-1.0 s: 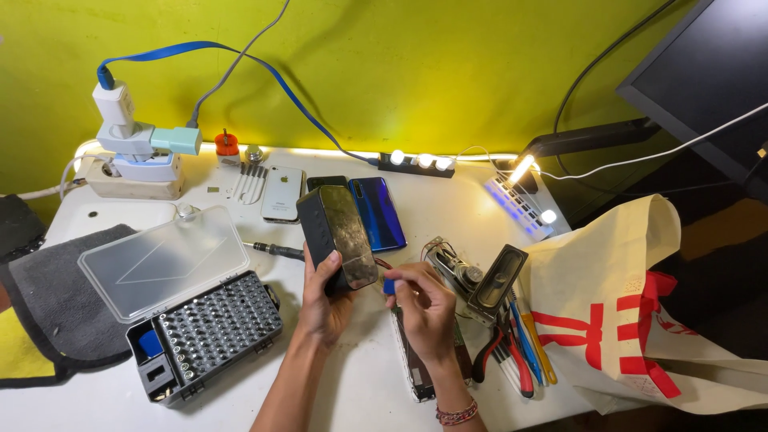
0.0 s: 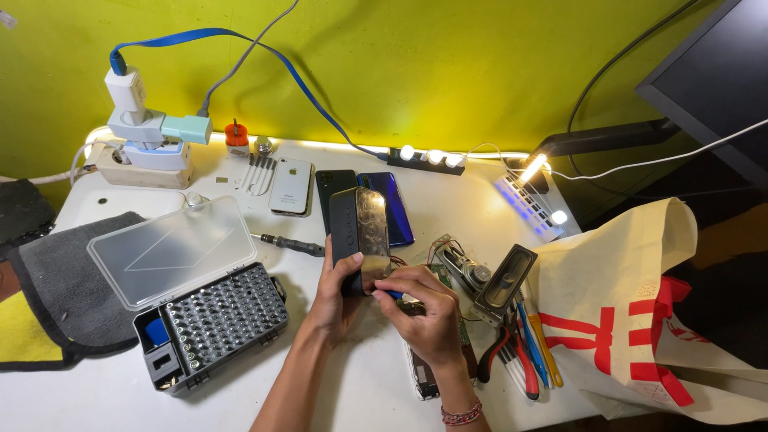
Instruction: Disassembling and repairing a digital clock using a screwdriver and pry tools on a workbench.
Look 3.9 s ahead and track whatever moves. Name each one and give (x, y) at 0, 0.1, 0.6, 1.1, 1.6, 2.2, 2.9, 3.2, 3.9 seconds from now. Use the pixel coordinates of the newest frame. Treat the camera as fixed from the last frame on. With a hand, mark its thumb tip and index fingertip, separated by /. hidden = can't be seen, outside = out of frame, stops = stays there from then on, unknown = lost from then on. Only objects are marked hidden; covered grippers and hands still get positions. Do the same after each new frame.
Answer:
blue plastic pry pick: (395, 294) (397, 295) (396, 295) (397, 293) (397, 290) (394, 286) (386, 280) stops
left hand: (361, 256)/(351, 230) (363, 257)/(356, 236) (366, 258)/(356, 242) (368, 259)/(358, 239) (371, 265)/(362, 234) (366, 256)/(355, 234) (352, 248)/(345, 238) (358, 252)/(347, 226) (367, 272)/(353, 248)
right hand: (378, 291)/(377, 285) (376, 294)/(378, 286) (377, 294)/(377, 286) (376, 296)/(376, 282) (375, 294)/(377, 289) (377, 289)/(379, 274) (373, 283)/(372, 279) (355, 289)/(369, 267) (375, 291)/(369, 262)

